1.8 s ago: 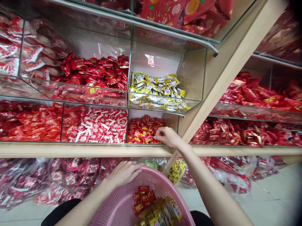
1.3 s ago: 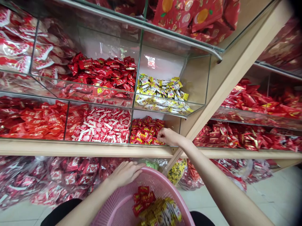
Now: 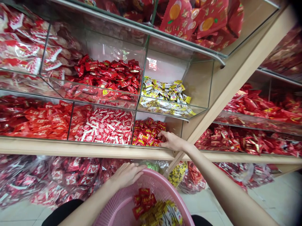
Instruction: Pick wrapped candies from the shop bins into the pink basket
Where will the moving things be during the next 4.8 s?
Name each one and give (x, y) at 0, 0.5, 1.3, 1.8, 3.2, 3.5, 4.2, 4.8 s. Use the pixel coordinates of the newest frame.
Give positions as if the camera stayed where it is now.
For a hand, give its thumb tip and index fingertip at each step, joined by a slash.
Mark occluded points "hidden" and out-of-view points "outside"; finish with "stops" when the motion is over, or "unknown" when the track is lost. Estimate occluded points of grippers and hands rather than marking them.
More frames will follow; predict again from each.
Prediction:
pink plastic basket: (143, 203) (143, 199) (143, 194) (140, 213) (141, 211) (142, 206) (142, 205) (142, 204)
red and yellow wrapped candy: hidden hidden (157, 140) (152, 171) (154, 199) stops
right hand: (160, 145)/(158, 139) (159, 142)/(156, 140) (154, 141)/(154, 136) (153, 171)/(149, 161) (154, 167)/(148, 166) (155, 142)/(152, 138) (151, 141)/(152, 138) (145, 139)/(144, 136)

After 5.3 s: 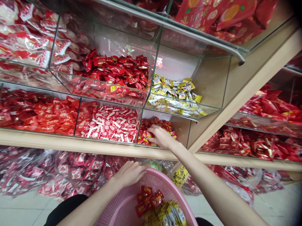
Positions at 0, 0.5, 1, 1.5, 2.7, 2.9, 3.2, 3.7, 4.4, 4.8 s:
pink plastic basket: (146, 203) (146, 203) (145, 207) (144, 210) (143, 213) (143, 213) (143, 213) (143, 210) (145, 206) (145, 205)
red and yellow wrapped candy: hidden hidden hidden (158, 131) (150, 189) (152, 188) (153, 188) (154, 189) stops
right hand: (148, 138)/(148, 135) (148, 141)/(149, 140) (144, 143)/(148, 138) (153, 137)/(157, 135) (156, 189)/(153, 183) (157, 189)/(155, 184) (159, 190)/(158, 187) (151, 181)/(153, 178) (151, 139)/(156, 136) (152, 138)/(157, 137)

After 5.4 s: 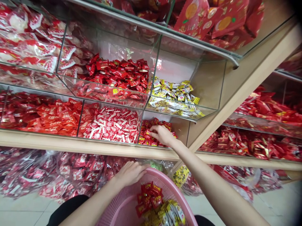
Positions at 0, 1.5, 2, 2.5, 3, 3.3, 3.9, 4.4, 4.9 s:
pink plastic basket: (146, 203) (148, 202) (148, 202) (148, 203) (146, 212) stops
red and yellow wrapped candy: hidden (143, 137) (143, 137) (143, 137) (162, 135) (167, 187) (168, 195) (167, 194) (165, 190)
right hand: (150, 134)/(150, 134) (145, 140)/(143, 135) (145, 140)/(140, 135) (145, 141)/(142, 138) (156, 140)/(156, 138) (167, 191)/(163, 189) (168, 202)/(163, 194) (168, 205)/(162, 194) (165, 198)/(163, 189)

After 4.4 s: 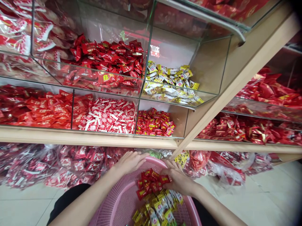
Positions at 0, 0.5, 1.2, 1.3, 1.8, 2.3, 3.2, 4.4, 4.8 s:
pink plastic basket: (145, 197) (145, 197) (144, 197) (144, 196) (146, 193) (145, 189) stops
right hand: (166, 189)/(160, 179) (163, 183)/(161, 175) (158, 180)/(157, 170) (158, 177)/(158, 169) (159, 126)/(157, 126) (152, 127)/(151, 125) (162, 124)/(155, 121) (160, 128)/(158, 125) (157, 122)/(159, 119)

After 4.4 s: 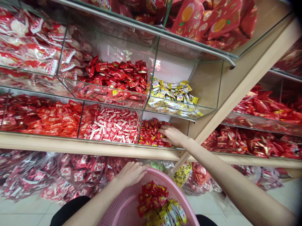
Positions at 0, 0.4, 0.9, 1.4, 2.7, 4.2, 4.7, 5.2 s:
pink plastic basket: (148, 203) (148, 202) (148, 202) (148, 203) (145, 214) stops
right hand: (162, 138)/(160, 135) (159, 132)/(161, 129) (157, 132)/(156, 129) (155, 132)/(155, 129) (152, 212)/(149, 201) (155, 196)/(153, 188) (153, 204)/(152, 191) (151, 202)/(150, 187)

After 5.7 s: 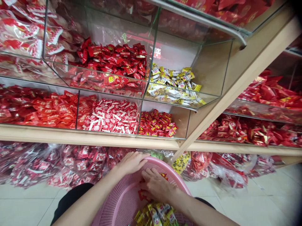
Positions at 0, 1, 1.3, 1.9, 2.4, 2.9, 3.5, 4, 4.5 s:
pink plastic basket: (147, 197) (147, 193) (148, 192) (149, 187) stops
right hand: (141, 194)/(142, 189) (146, 188)/(143, 184) (167, 131)/(165, 130) (167, 129)/(168, 127) (166, 129)/(167, 127) (164, 128)/(166, 126) (164, 125)/(167, 123) (170, 135)/(168, 132) (172, 134)/(170, 131)

